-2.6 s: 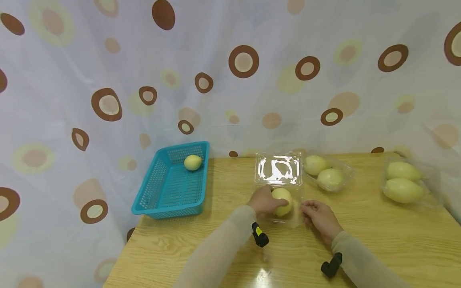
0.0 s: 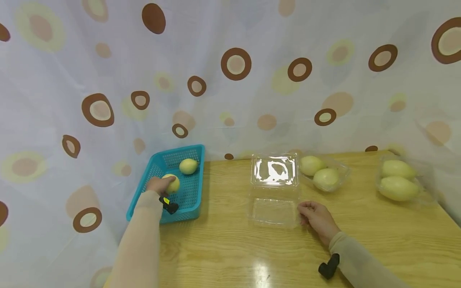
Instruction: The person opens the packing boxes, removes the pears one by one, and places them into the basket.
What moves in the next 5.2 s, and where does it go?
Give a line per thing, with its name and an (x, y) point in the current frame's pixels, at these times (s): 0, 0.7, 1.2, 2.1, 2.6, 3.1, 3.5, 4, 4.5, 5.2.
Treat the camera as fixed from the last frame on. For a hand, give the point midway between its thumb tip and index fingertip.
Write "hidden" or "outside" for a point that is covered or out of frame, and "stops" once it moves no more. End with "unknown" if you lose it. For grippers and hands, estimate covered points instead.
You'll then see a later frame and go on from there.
clear plastic clamshell box: (275, 190) (275, 190) (274, 189) (275, 190) (274, 190) (273, 189) (273, 190) (274, 191) (272, 195) (269, 198)
left hand: (178, 180) (180, 184) (182, 187) (176, 176) (205, 163) (244, 185) (247, 182) (253, 176) (253, 179) (249, 182)

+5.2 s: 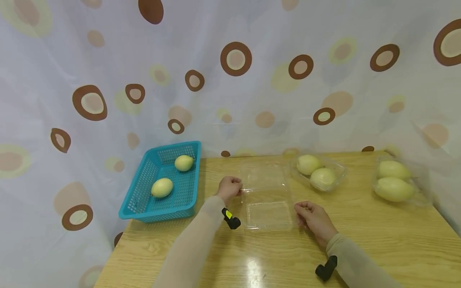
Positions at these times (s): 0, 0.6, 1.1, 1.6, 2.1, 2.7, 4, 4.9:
clear plastic clamshell box: (267, 197) (255, 194) (245, 187) (241, 182) (237, 177) (235, 174) stops
left hand: (246, 181) (234, 184) (231, 191) (232, 190) (232, 188) (230, 184) (241, 186) (283, 181)
right hand: (297, 204) (292, 203) (278, 202) (276, 190) (272, 183) (269, 180) (274, 185) (322, 178)

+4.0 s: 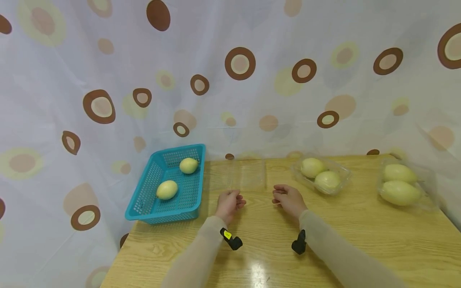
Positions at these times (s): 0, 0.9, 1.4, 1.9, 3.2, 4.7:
clear plastic clamshell box with two pears: (321, 175) (321, 175) (321, 175) (321, 175) (321, 175) (308, 183)
left hand: (245, 189) (287, 183) (301, 177) (307, 180) (314, 184) (302, 193)
right hand: (278, 187) (326, 180) (342, 174) (339, 171) (333, 175) (321, 181)

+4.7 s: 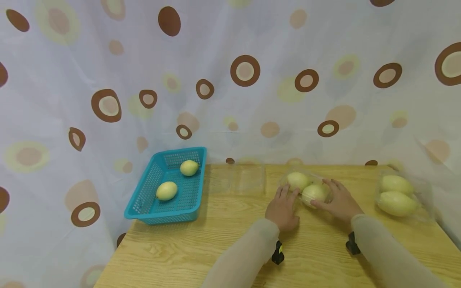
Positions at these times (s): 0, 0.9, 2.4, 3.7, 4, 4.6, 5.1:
clear plastic clamshell box with two pears: (307, 189) (302, 198) (286, 218) (274, 218) stops
left hand: (301, 199) (295, 208) (277, 221) (267, 223) (262, 218) (253, 229) (286, 237)
right hand: (320, 188) (316, 197) (301, 217) (289, 216) (291, 214) (301, 228) (300, 235)

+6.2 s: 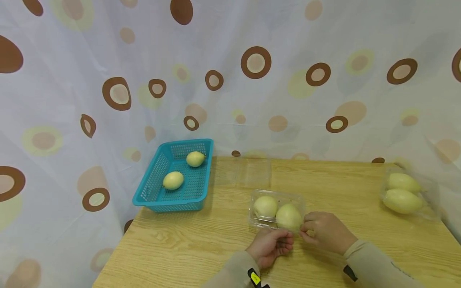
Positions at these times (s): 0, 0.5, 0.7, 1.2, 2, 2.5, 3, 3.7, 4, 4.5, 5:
right hand: (305, 230) (307, 228) (306, 227) (306, 227) (306, 225) (305, 225) (306, 226) (304, 213) (304, 214) (304, 214) (305, 210)

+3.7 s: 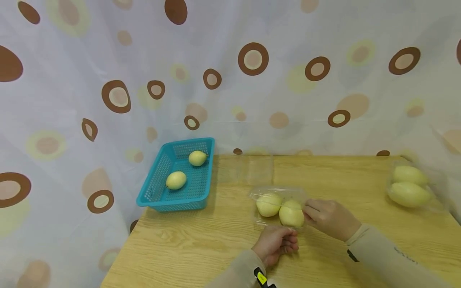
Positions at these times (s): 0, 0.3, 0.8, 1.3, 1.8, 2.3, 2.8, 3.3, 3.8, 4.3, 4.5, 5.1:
clear plastic clamshell box with two pears: (279, 208) (280, 208) (279, 207) (280, 207) (280, 207) (281, 204) (281, 200) (281, 197) stops
right hand: (307, 210) (307, 210) (307, 210) (308, 206) (308, 198) (309, 185) (309, 174) (307, 168) (307, 167) (307, 167) (307, 167) (308, 177)

